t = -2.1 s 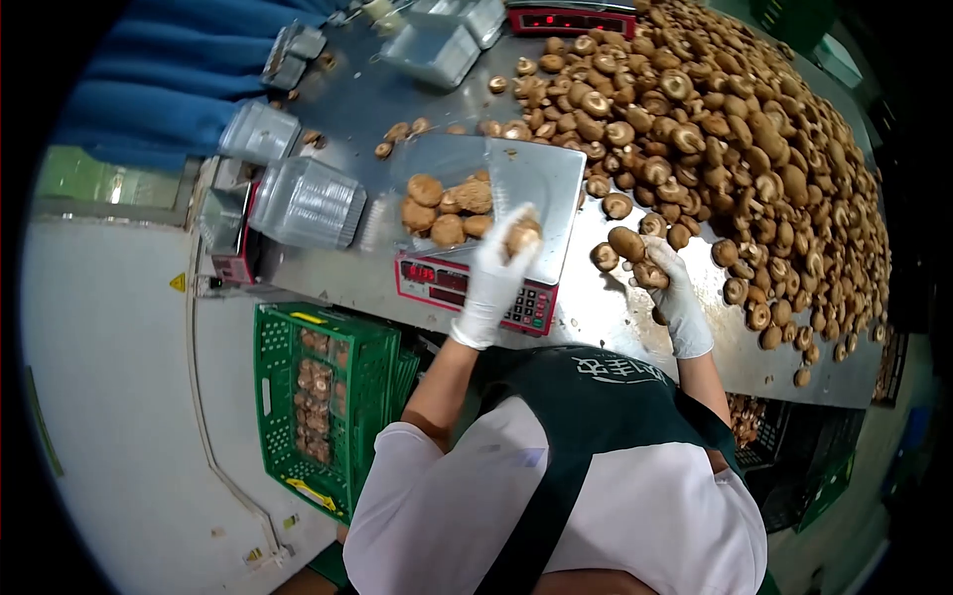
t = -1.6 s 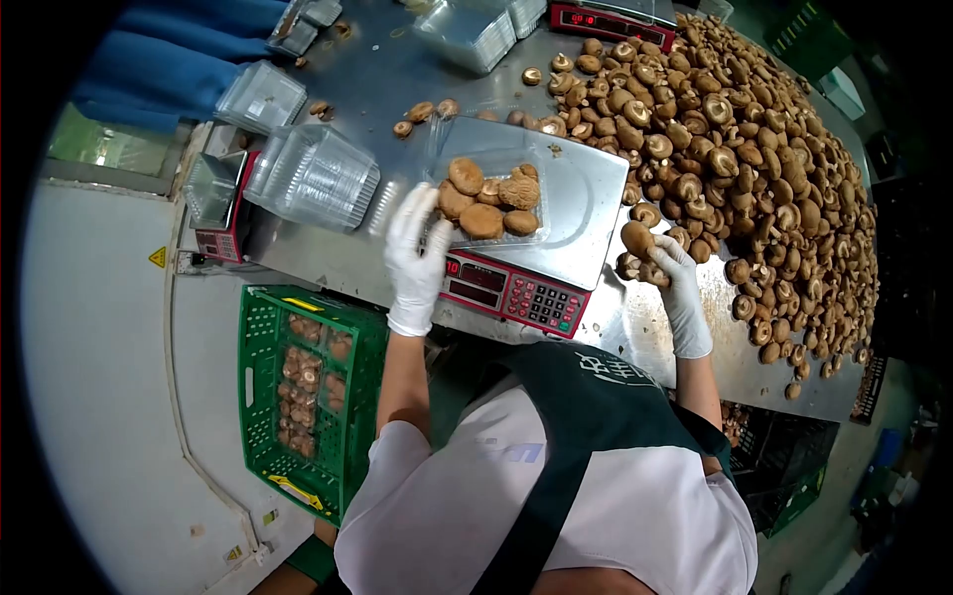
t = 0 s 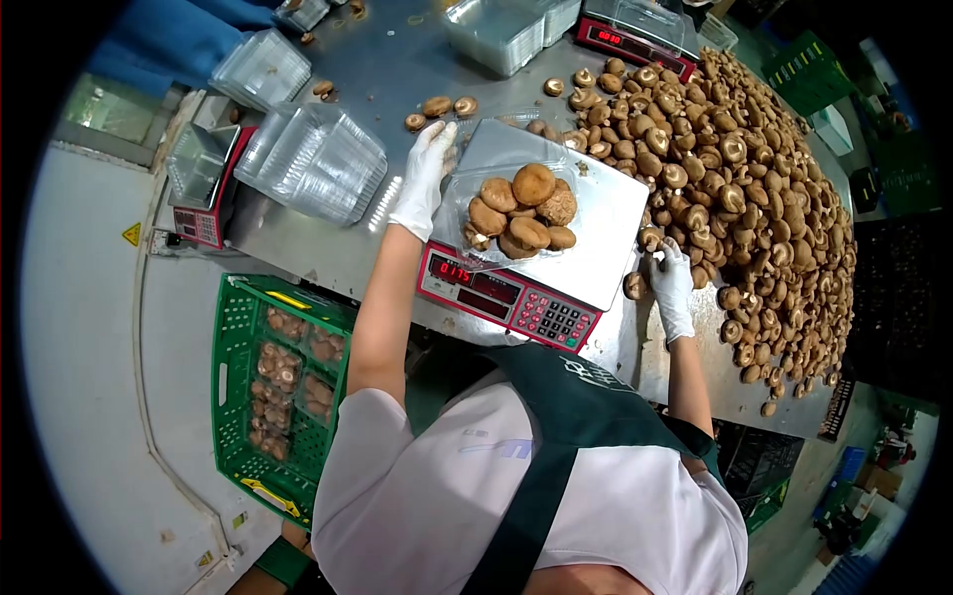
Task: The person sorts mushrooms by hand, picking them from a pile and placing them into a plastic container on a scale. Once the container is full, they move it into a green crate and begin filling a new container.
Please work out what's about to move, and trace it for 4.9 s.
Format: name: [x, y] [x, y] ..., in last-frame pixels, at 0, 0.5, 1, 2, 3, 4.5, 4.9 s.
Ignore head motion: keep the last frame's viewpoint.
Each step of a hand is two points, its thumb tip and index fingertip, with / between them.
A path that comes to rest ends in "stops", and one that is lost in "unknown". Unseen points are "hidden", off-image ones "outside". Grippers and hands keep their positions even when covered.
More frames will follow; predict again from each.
clear plastic clamshell container: [518, 205] [518, 205] [509, 206] [535, 227] [465, 322] hidden hidden
clear plastic clamshell container: hidden hidden hidden hidden hidden [327, 159] [426, 95]
handful of brown mushrooms: [532, 207] [527, 207] [521, 212] [542, 228] [476, 310] hidden hidden
left hand: [450, 123]/[445, 124] [423, 118]/[429, 107] [409, 158]/[451, 137] [484, 285]/[474, 270] [426, 379]/[395, 323] [305, 162]/[294, 156] [458, 164]/[462, 155]
right hand: [652, 259]/[661, 244] [536, 207]/[540, 164] [539, 211]/[539, 169] [598, 262]/[599, 253] [498, 348]/[481, 331] [581, 387]/[579, 379] [615, 391]/[612, 383]

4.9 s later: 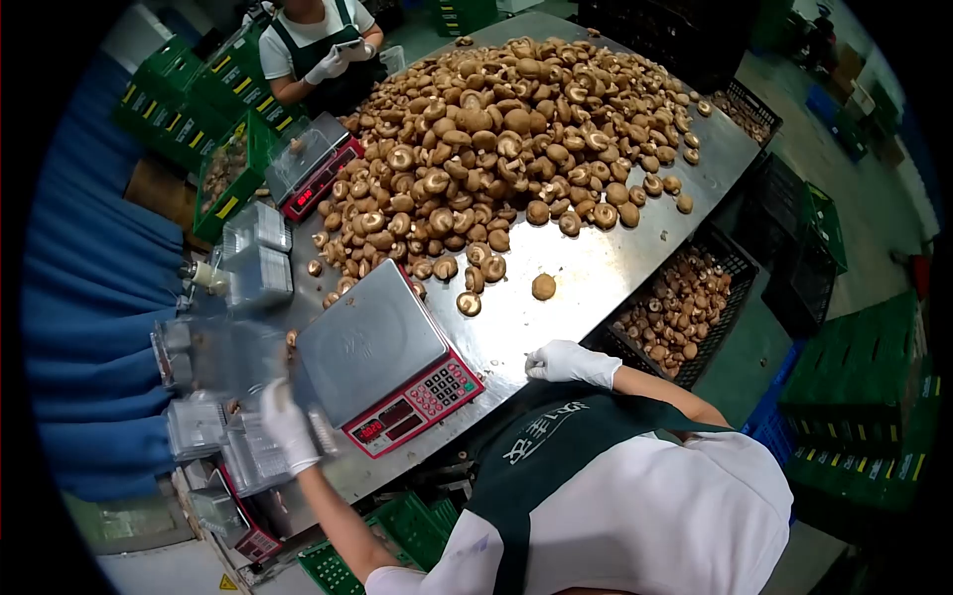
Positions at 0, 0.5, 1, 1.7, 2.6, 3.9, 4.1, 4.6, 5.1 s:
clear plastic clamshell container: [246, 375] [338, 358] stops
left hand: [284, 391]/[282, 384] [371, 376]/[356, 370] [475, 185]/[432, 138] [529, 280]/[517, 252] [531, 288]/[511, 261] [545, 320]/[520, 284] [540, 294]/[509, 262] [512, 304]/[494, 281] [495, 284]/[477, 273]
right hand: [531, 375]/[530, 371] [536, 293]/[532, 281] [513, 153]/[522, 108] [546, 262]/[534, 243] [530, 234]/[528, 212] [536, 280]/[520, 266] [548, 268]/[537, 258] [542, 288]/[532, 267] [500, 197]/[504, 186]

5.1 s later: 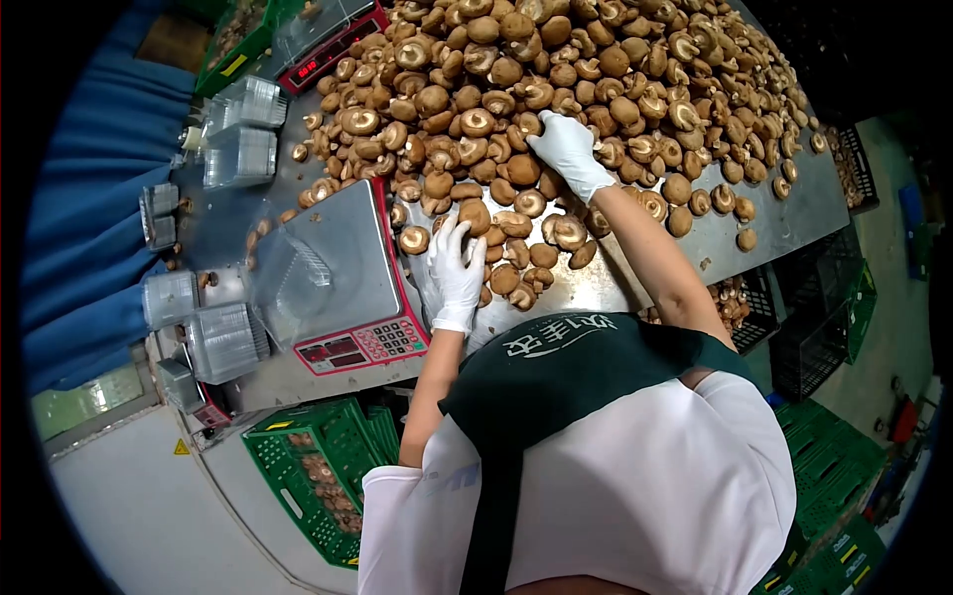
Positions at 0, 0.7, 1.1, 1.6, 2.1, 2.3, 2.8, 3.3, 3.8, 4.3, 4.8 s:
left hand: [484, 244]/[467, 225] [519, 254]/[518, 223] [497, 275]/[488, 230] [484, 317]/[447, 282] [501, 302]/[453, 250] [502, 304]/[467, 249] [458, 298]/[438, 268] [442, 251]/[427, 226] [430, 241]/[424, 219] [445, 243]/[432, 216] [447, 249]/[412, 216]
right hand: [531, 136]/[542, 121] [709, 273]/[719, 260] [564, 263]/[557, 240] [605, 273]/[612, 239] [596, 277]/[622, 222] [579, 278]/[587, 230] [545, 293]/[541, 268] [626, 237]/[593, 245] [496, 221]/[476, 209] [488, 229]/[487, 202] [493, 230]/[491, 211]

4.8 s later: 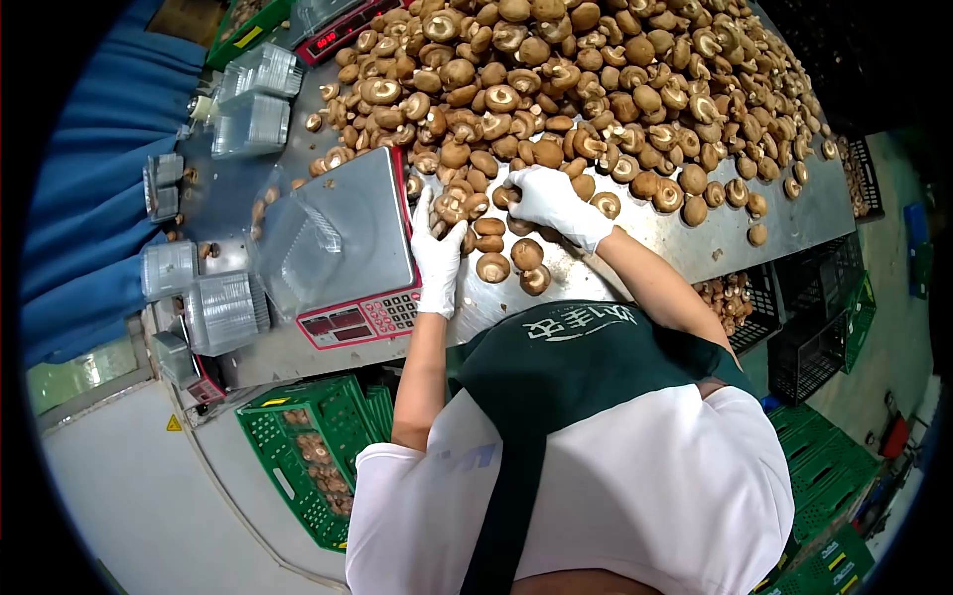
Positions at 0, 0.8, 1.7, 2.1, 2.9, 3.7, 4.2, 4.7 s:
left hand: [465, 221]/[431, 186] [529, 228]/[502, 167] [577, 258]/[585, 205] [589, 263]/[583, 211] [554, 262]/[543, 213] [525, 265]/[499, 199] [506, 277]/[468, 215] [521, 261]/[480, 189]
right hand: [513, 205]/[511, 187] [653, 222]/[640, 212] [611, 243]/[611, 242] [648, 270]/[660, 244] [643, 269]/[662, 266] [586, 245]/[593, 199] [686, 255]/[687, 249] [595, 262]/[616, 197]

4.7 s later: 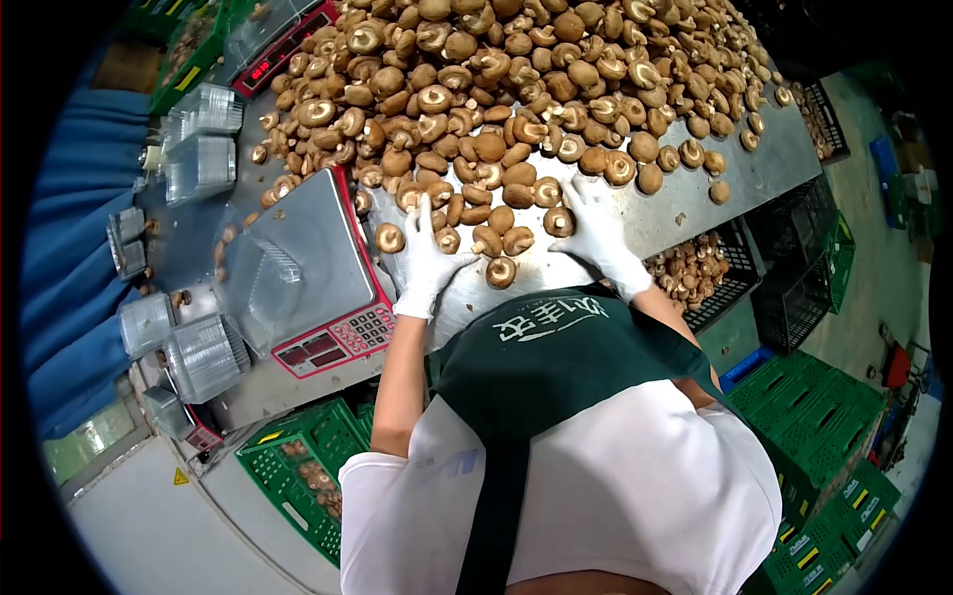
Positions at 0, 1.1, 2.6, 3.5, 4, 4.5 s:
handful of brown mushrooms: hidden [493, 228] [256, 300] [256, 300] [256, 300] [252, 311]
pair of brown mushrooms: hidden hidden hidden [432, 232] [304, 264] hidden
left hand: [478, 259]/[425, 194] [499, 266]/[475, 211] [475, 312]/[479, 284] [269, 314]/[249, 299] [223, 341]/[213, 334] [219, 328]/[217, 316]
right hand: [554, 247]/[565, 178] [498, 237]/[491, 193] [560, 219]/[559, 205] [409, 229]/[410, 206] [283, 266]/[290, 245] [231, 323]/[216, 299]

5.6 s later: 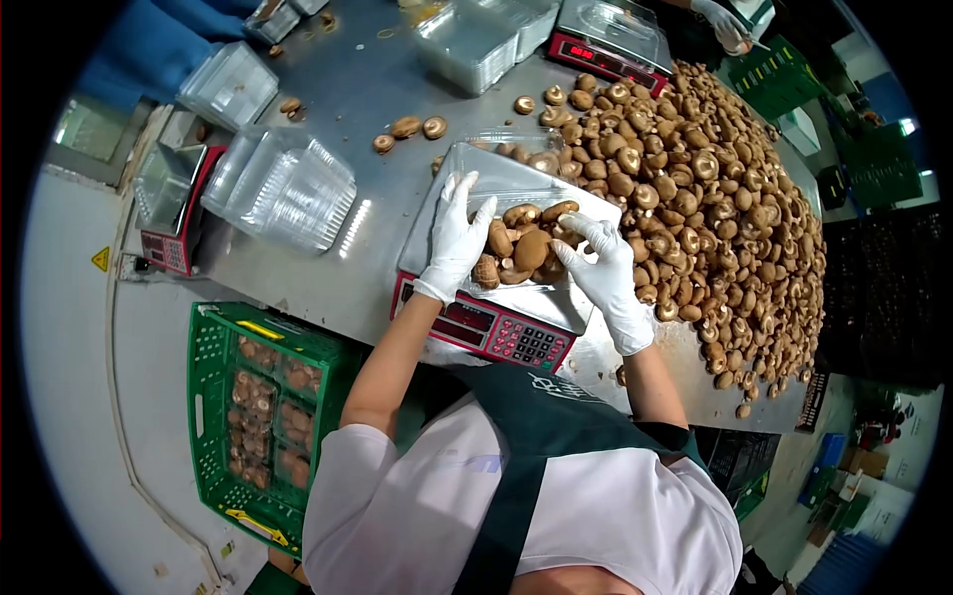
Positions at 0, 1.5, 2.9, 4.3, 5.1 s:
clear plastic clamshell container: [524, 242] [529, 237] [525, 241] [545, 304] [485, 376]
handful of brown mushrooms: [518, 245] [517, 250] [516, 248] [539, 310] [473, 390]
pair of brown mushrooms: [545, 242] [529, 214] [548, 242] [572, 306] [527, 389]
left hand: [492, 201]/[473, 175] [532, 215]/[526, 168] [433, 184]/[426, 163] [490, 305]/[487, 286] [437, 397]/[424, 324]
right hand: [557, 249]/[564, 220] [552, 258]/[558, 228] [716, 407]/[714, 411] [609, 304]/[613, 299] [514, 343]/[516, 337]

